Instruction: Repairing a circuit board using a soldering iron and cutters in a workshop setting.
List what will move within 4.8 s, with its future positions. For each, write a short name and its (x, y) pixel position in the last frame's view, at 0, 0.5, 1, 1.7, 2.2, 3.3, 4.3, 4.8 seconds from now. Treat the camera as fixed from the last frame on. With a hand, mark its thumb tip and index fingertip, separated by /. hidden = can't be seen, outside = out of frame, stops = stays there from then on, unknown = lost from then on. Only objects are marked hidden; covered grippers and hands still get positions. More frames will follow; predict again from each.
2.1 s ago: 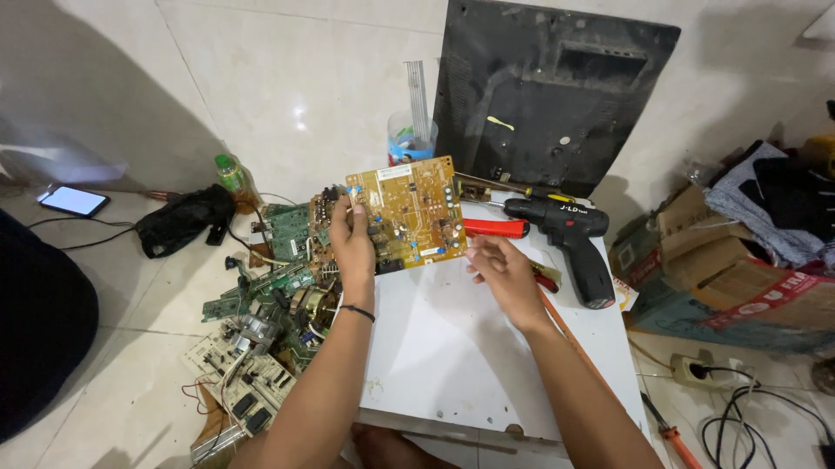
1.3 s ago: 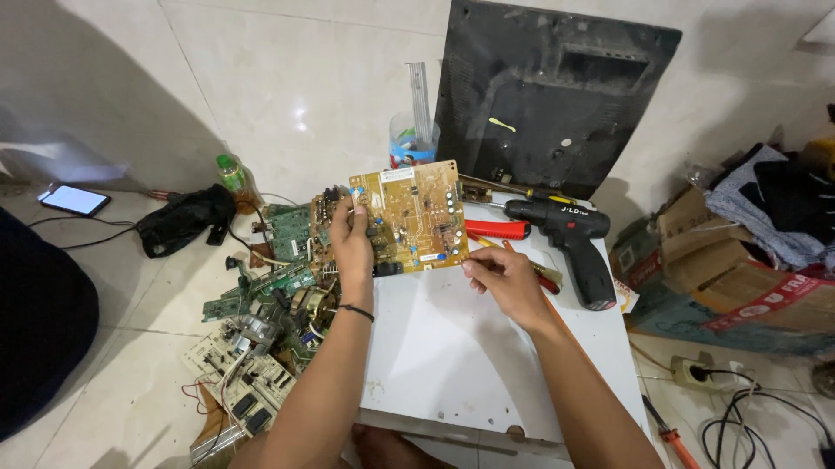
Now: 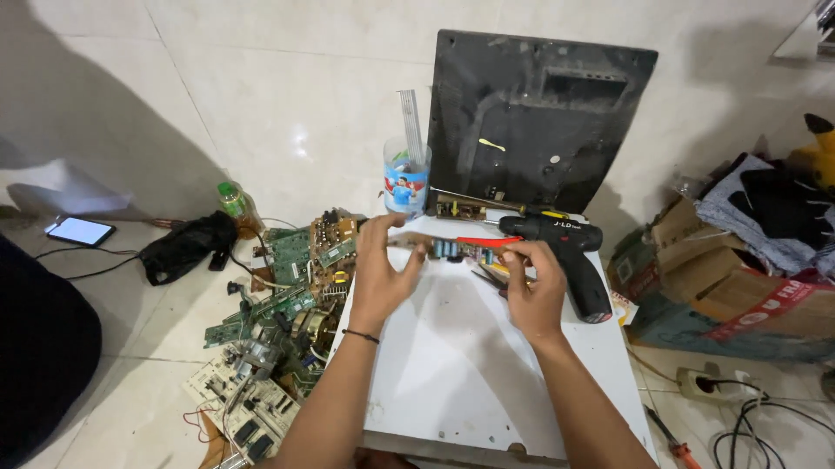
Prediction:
green and tan circuit board: (450, 248) (460, 260) (451, 251) (442, 242) stops
left hand: (422, 250)/(406, 216) (443, 269)/(448, 266) (458, 270)/(462, 254) (460, 257)/(469, 247) stops
right hand: (508, 250)/(503, 248) (505, 251)/(498, 250) (488, 262)/(478, 259) (482, 264)/(477, 255) (480, 269)/(469, 266) (496, 249)/(496, 237) (475, 264)/(478, 255) (473, 266)/(476, 259)

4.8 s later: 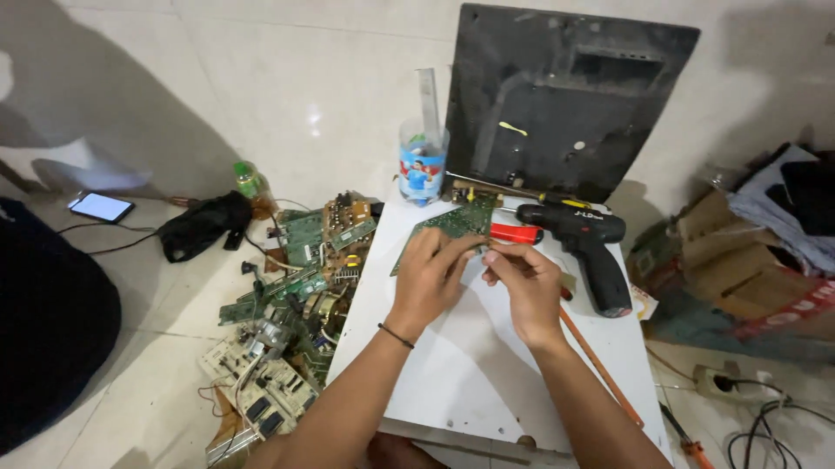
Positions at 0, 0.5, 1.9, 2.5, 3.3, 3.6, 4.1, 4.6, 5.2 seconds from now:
green and tan circuit board: (451, 229) (467, 231) (490, 232) (483, 240) (475, 235) (478, 233) (481, 233) (474, 247) (476, 250)
left hand: (472, 249)/(483, 238) (477, 253)/(480, 240) (472, 254)/(471, 251) (475, 253)/(478, 247) (469, 250)/(475, 242) (468, 249)/(475, 241) (472, 254)/(482, 247) (473, 252)/(487, 248) (485, 262)/(494, 265)
right hand: (488, 255)/(492, 248) (491, 256)/(489, 252) (484, 262)/(484, 252) (480, 261)/(489, 249) (480, 257)/(488, 244) (480, 255)/(488, 247) (485, 252)/(494, 235) (488, 258)/(489, 250) (510, 246)/(503, 247)

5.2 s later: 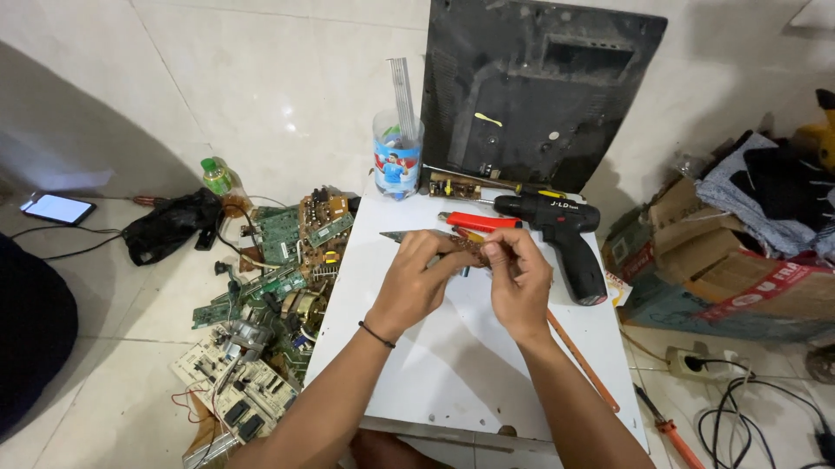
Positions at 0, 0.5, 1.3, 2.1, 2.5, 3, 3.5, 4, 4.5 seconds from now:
left hand: (465, 258)/(475, 260) (463, 258)/(470, 258) (456, 254)/(464, 255) (449, 253)/(460, 253) (450, 252)/(459, 253) (449, 253)/(458, 254) (450, 252)/(459, 253) (450, 251)/(460, 251) (448, 246)/(459, 243)
right hand: (490, 240)/(483, 241) (480, 243)/(483, 235) (474, 254)/(473, 245) (476, 256)/(471, 249) (476, 257)/(471, 249) (476, 257)/(470, 249) (477, 256)/(469, 249) (474, 258)/(465, 248) (470, 255)/(480, 240)

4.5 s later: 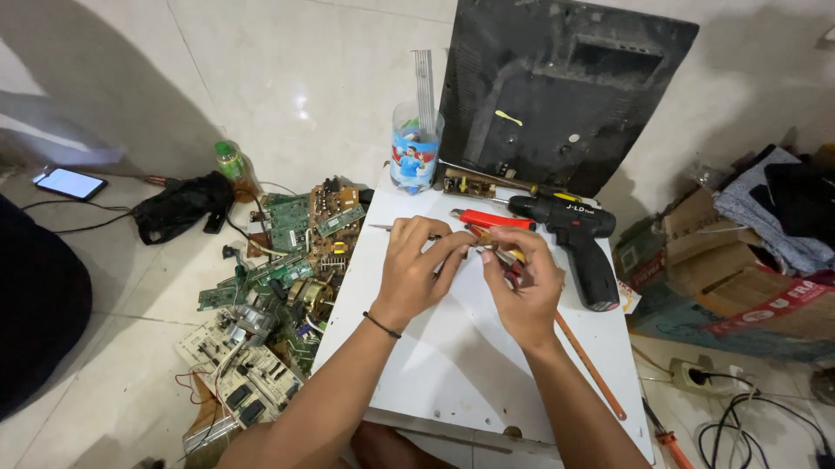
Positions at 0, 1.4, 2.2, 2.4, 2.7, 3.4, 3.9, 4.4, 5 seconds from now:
green and tan circuit board: (457, 238) (438, 231) (431, 227) (425, 221) (435, 226) (444, 228) (448, 234) (449, 225) (456, 211)
left hand: (464, 241)/(475, 238) (466, 237)/(471, 233) (446, 231)/(463, 225) (436, 222)/(455, 213) (451, 230)/(470, 224) (458, 234)/(473, 231) (469, 242)/(477, 239) (465, 239)/(475, 233) (448, 228)/(457, 222)
right hand: (485, 251)/(496, 236) (482, 247)/(483, 244) (479, 249)/(473, 245) (497, 243)/(493, 234) (469, 256)/(477, 241) (493, 244)/(484, 240) (501, 235)/(498, 229) (484, 248)/(487, 241) (466, 238)/(466, 225)

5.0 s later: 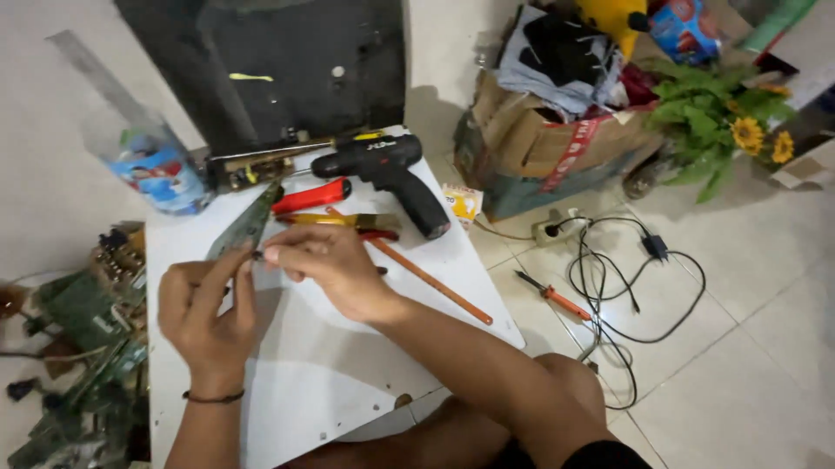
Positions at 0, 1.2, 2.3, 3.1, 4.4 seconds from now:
green and tan circuit board: (243, 234) (257, 255) (278, 245) (292, 242) (279, 247)
left hand: (242, 257)/(245, 247) (273, 270)/(275, 261) (272, 266)/(279, 256) (282, 265)/(288, 258) (278, 267)/(282, 265)
right hand: (270, 256)/(270, 240) (319, 255)/(317, 243) (299, 278)/(301, 253) (297, 266)/(303, 250) (295, 268)/(291, 259)

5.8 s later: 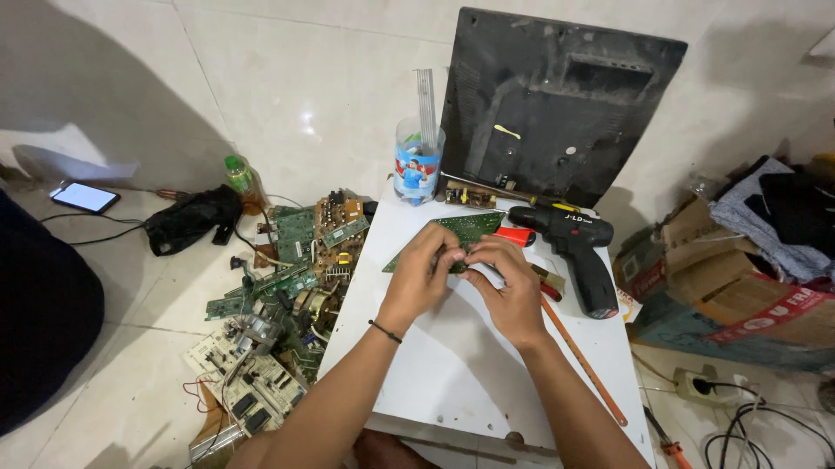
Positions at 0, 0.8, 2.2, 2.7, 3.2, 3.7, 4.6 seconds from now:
green and tan circuit board: (454, 238) (452, 236) (415, 223) (416, 223) (410, 220) (403, 216) (398, 215)
left hand: (462, 251)/(453, 258) (467, 252)/(456, 259) (401, 206)/(361, 215) (403, 211)/(367, 213) (392, 212)/(373, 218) (384, 209)/(368, 218) (373, 208)/(358, 213)
right hand: (461, 270)/(468, 263) (460, 274)/(466, 266) (473, 276)/(470, 262) (476, 266)/(474, 267) (474, 266)/(472, 269) (491, 263)/(487, 254) (497, 284)/(504, 273)

